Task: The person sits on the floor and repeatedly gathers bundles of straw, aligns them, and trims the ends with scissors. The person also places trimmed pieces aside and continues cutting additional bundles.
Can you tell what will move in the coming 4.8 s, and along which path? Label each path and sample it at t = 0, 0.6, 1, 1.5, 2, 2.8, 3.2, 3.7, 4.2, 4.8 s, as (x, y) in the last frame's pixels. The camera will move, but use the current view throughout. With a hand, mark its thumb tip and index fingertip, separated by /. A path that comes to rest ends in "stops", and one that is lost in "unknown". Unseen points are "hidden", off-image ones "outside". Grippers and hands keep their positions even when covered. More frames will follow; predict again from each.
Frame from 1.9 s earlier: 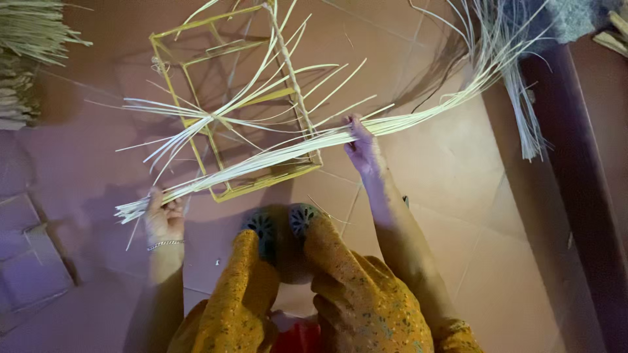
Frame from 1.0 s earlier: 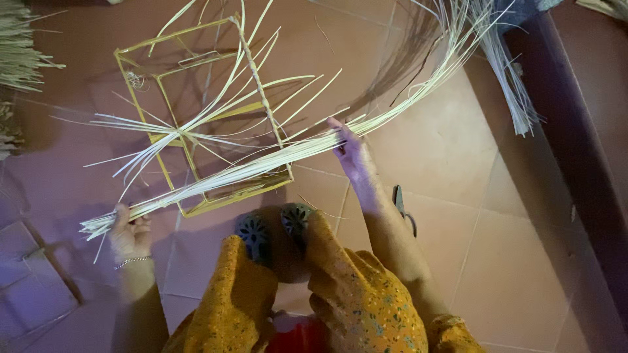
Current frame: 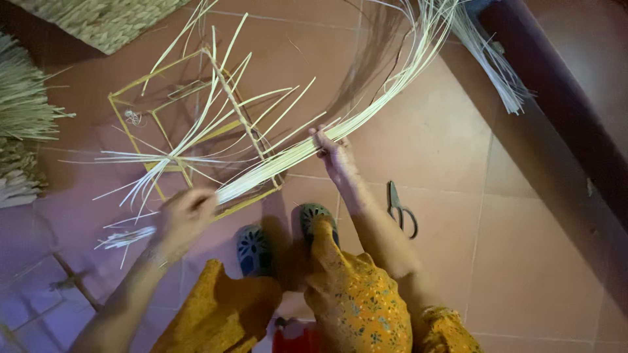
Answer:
long bundle of pale straw: (306, 148) (323, 140) (321, 140) (321, 137) (323, 136) (324, 140) stops
black scissors: (397, 207) (397, 207) (397, 207) (394, 205) (396, 194) (361, 152) stops
left hand: (214, 203)/(214, 196) (320, 129)/(315, 142) (321, 144)/(318, 137) (323, 140)/(314, 140) (323, 138)/(317, 141) (324, 140)/(320, 147) (323, 142)/(317, 152) (323, 145)/(319, 153) (322, 144)/(320, 142) (324, 146)/(316, 149)
right hand: (319, 132)/(322, 127) (322, 131)/(320, 119) (335, 134)/(325, 129) (391, 207)/(399, 198) (390, 197)/(398, 188) (354, 156)/(347, 148) (349, 150)/(349, 149) (348, 148)/(352, 156) (345, 153)/(351, 160) (347, 148)/(348, 152)

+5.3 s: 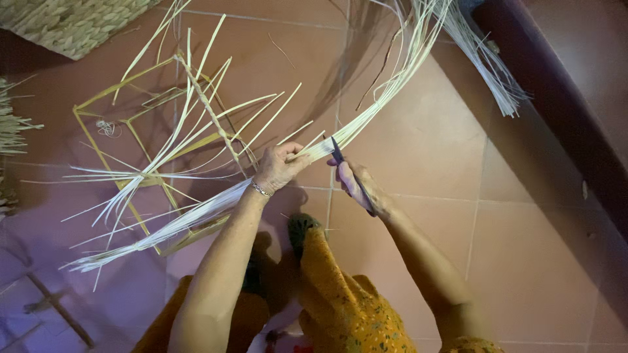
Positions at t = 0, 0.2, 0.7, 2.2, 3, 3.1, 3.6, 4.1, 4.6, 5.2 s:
left hand: (311, 159)/(307, 155) (309, 163)/(303, 161) (307, 161)/(299, 159) (307, 167)/(301, 165) (301, 158)/(299, 161) (302, 161)/(297, 165) (301, 159)/(293, 162) stops
right hand: (342, 165)/(332, 165) (340, 162)/(330, 170) (335, 165)/(333, 172) (337, 169)/(330, 173) (335, 166)/(328, 166) (333, 165)/(327, 162) (331, 164)/(330, 170) (333, 165)/(326, 170) (330, 164)/(328, 172) (328, 159)/(322, 160)

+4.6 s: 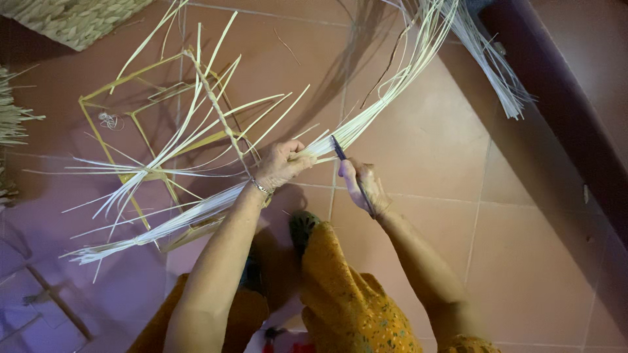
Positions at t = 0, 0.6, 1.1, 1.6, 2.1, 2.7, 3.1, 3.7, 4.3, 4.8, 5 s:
right hand: (346, 164)/(342, 173) (344, 160)/(337, 160) (343, 159)/(340, 169) (343, 159)/(338, 169) (343, 161)/(336, 168) (344, 162)/(336, 166) (345, 161)/(339, 172) (347, 171)/(339, 169) stops

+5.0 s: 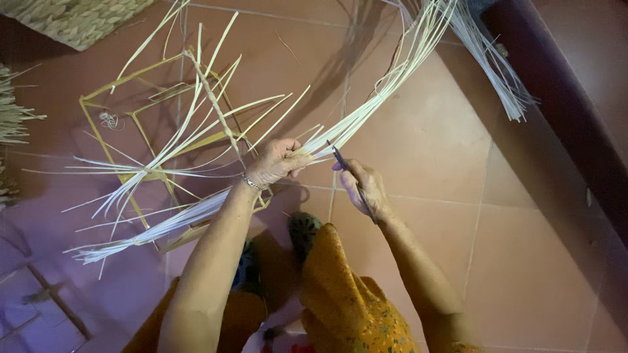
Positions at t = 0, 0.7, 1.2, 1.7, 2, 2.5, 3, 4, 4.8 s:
black scissors: (350, 176) (348, 176) (348, 177) (348, 177) (346, 178) (346, 178) (345, 178) (343, 181) (350, 191)
left hand: (310, 159)/(304, 162) (311, 160)/(304, 162) (310, 162)/(304, 164) (313, 165)/(305, 169) (311, 168)/(304, 169) (311, 167)/(305, 170) (310, 167)/(304, 169) (307, 169)/(303, 168) (306, 171)/(299, 169)
right hand: (344, 172)/(337, 166) (342, 172)/(340, 169) (342, 172)/(345, 176) (338, 173)/(340, 167) (340, 173)/(344, 176) (338, 174)/(341, 169) (338, 175)/(343, 180) (338, 176)/(342, 177) (343, 188)/(335, 182)

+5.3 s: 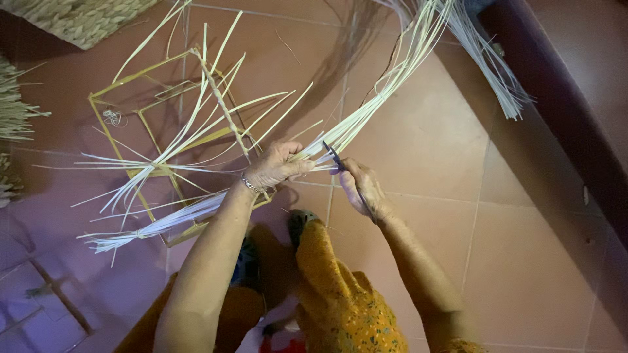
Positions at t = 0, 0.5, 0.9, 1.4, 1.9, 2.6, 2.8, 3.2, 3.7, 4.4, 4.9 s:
long bundle of pale straw: (310, 151) (310, 148) (310, 152) (308, 151) (305, 145) (318, 153) (322, 152) (316, 150) (326, 153) outside outside
black scissors: (347, 175) (347, 176) (347, 177) (344, 178) (358, 189) (362, 191) (363, 189) (375, 191) (394, 218) outside outside
left hand: (312, 166)/(307, 166) (311, 162)/(305, 159) (312, 166)/(306, 165) (310, 164)/(303, 164) (304, 161)/(298, 159) (327, 170)/(322, 156) (328, 168)/(322, 154) (321, 154)/(325, 134) (340, 164)/(332, 133) outside outside
right hand: (343, 171)/(336, 168) (342, 173)/(340, 175) (341, 174)/(337, 170) (340, 173)/(335, 180) (355, 188)/(345, 184) (365, 181)/(347, 186) (366, 179)/(348, 183) (379, 180)/(358, 182) (394, 216)/(375, 208) outside outside

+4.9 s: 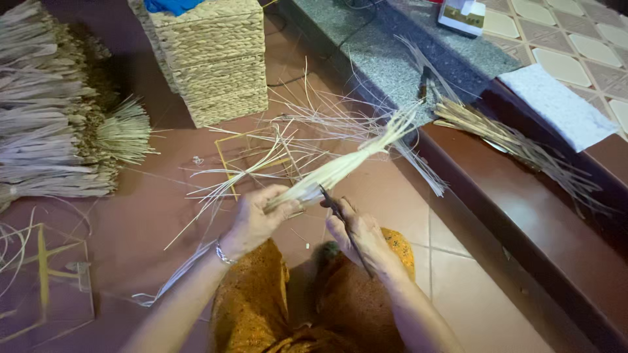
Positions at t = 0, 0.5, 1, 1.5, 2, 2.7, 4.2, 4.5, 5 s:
long bundle of pale straw: (296, 193) (316, 206) (325, 221) (320, 223) stops
black scissors: (341, 220) (365, 225) (357, 234) (350, 239) (349, 242) (344, 242) (340, 240) stops
left hand: (296, 205)/(298, 193) (305, 216)/(311, 214) (320, 229)/(318, 227) (312, 228)/(313, 235) (312, 231)/(314, 236) (311, 226)/(306, 229) (319, 219)/(316, 218) (321, 221)/(318, 222) (318, 217)/(315, 219)
right hand: (331, 218)/(329, 204) (381, 214)/(343, 220) (352, 232)/(346, 219) (348, 237)/(341, 236) (349, 236)/(338, 239) (337, 236)/(341, 240) (337, 234)/(330, 240) (336, 232)/(327, 228) (335, 231)/(330, 237)

